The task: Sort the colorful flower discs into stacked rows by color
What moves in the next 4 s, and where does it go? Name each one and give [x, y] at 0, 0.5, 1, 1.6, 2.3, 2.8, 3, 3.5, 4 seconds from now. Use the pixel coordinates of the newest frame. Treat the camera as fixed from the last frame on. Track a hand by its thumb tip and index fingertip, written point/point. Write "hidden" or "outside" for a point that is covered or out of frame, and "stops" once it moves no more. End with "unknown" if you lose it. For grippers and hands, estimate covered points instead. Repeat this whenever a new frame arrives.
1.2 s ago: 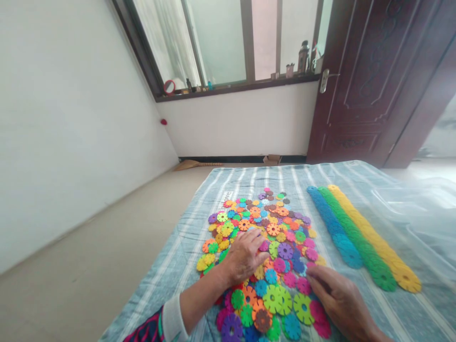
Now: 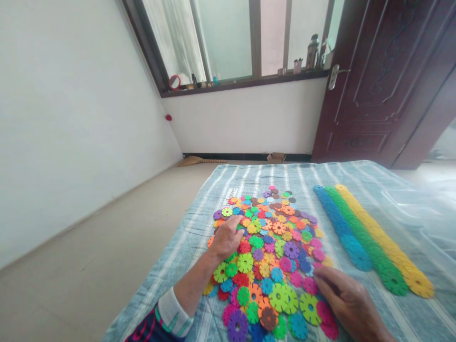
lime green flower disc: hidden hidden [258, 224] [268, 229] [283, 238] [310, 265] [309, 270] [365, 264] [391, 272]
left hand: [241, 230]/[245, 218] [238, 229]/[243, 223] [256, 227]/[255, 226] unknown
right hand: [316, 281]/[313, 278] [317, 279]/[312, 277] [318, 275]/[312, 277] [317, 270]/[313, 275] [316, 269]/[312, 274] [312, 270]/[311, 270] [312, 270]/[312, 275] [306, 294]/[313, 305] [401, 279]/[393, 267]

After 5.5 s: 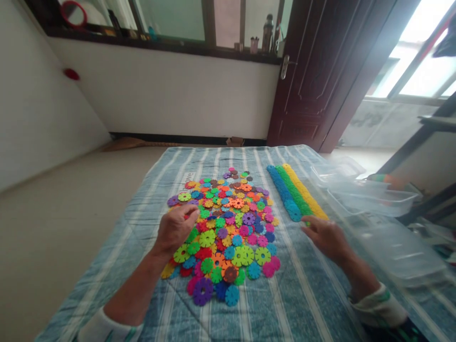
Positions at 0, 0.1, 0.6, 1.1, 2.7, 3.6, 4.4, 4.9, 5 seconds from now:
lime green flower disc: [246, 256] [246, 256] [246, 256] [246, 256] [246, 256] [245, 249] [244, 247] stops
left hand: [198, 211]/[199, 213] [193, 210]/[194, 211] [177, 211]/[178, 212] [174, 213]/[173, 210] unknown
right hand: [304, 227]/[300, 222] [292, 232]/[288, 228] [260, 254]/[259, 253] [244, 268]/[245, 257] [243, 258]/[247, 248] [246, 255]/[250, 249] [247, 253]/[249, 248] [246, 251]/[249, 245] [246, 251]/[248, 244]

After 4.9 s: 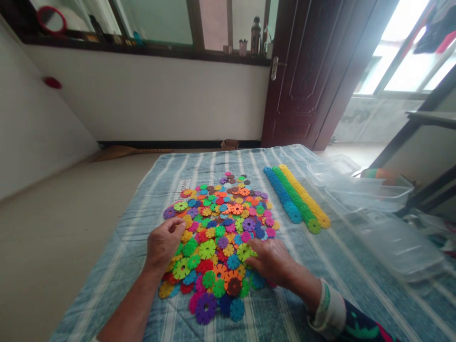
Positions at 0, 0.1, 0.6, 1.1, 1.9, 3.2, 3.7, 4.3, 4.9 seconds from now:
lime green flower disc: [247, 253] [246, 253] [247, 253] [247, 259] [246, 267] [323, 219] [320, 219] hidden hidden
left hand: [184, 224]/[183, 223] [184, 224]/[183, 223] [184, 223]/[183, 222] [184, 225]/[185, 226] [168, 224]/[169, 225] unknown
right hand: [249, 259]/[251, 252] [249, 259]/[251, 251] [248, 260]/[251, 252] [251, 265]/[250, 250] [253, 268]/[252, 264] [334, 219]/[328, 221] [324, 224]/[317, 213] [314, 228]/[312, 220] [328, 227]/[327, 232]

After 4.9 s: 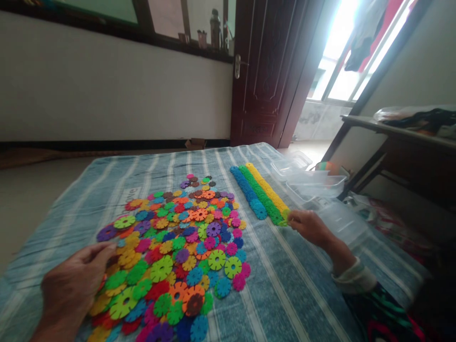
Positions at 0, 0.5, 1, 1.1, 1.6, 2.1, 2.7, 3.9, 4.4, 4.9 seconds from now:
lime green flower disc: [233, 267] [233, 267] [233, 267] [233, 267] [234, 268] [233, 264] [288, 217] [288, 218] stops
right hand: [289, 222]/[289, 226] [294, 214]/[291, 214] [290, 219]/[289, 211] [291, 219]/[290, 212] [236, 277]/[238, 264] [242, 259]/[240, 265] [296, 215]/[294, 220] [285, 225]/[285, 222] [232, 260]/[230, 256] [222, 263]/[221, 265]

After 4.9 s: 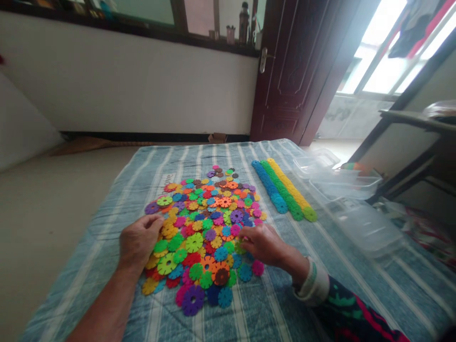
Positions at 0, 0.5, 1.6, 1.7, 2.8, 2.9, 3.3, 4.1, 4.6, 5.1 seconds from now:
lime green flower disc: [241, 245] [310, 213] stops
purple flower disc: [237, 217] [237, 217] [237, 217] [237, 217] [237, 217] [237, 217] [237, 217] [237, 217] [242, 209] [245, 207]
left hand: [162, 220]/[161, 219] [162, 218]/[160, 220] [162, 220]/[161, 219] [162, 220]/[161, 220] [181, 221]/[181, 223] [183, 222]/[183, 223] [189, 222]/[191, 224] [194, 224]/[196, 227] [194, 223]/[196, 225] [193, 221]/[194, 222]
right hand: [244, 244]/[243, 246] [318, 214]/[317, 219] [309, 219]/[312, 213] [309, 218]/[312, 212] [240, 225]/[241, 224] [241, 223]/[244, 226] [238, 224]/[239, 225] [237, 223]/[237, 222] [245, 214]/[246, 211] [241, 212]/[241, 212]

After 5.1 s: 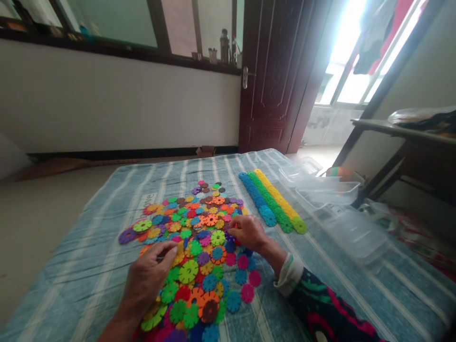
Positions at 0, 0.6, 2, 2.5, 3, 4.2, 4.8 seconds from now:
purple flower disc: [229, 228] [290, 225] [288, 233] stops
right hand: [230, 231]/[230, 231] [288, 222]/[290, 225] [238, 244]/[239, 249] [237, 246]/[238, 250] [234, 248]/[235, 253] [221, 248]/[218, 236] [220, 248]/[224, 238]

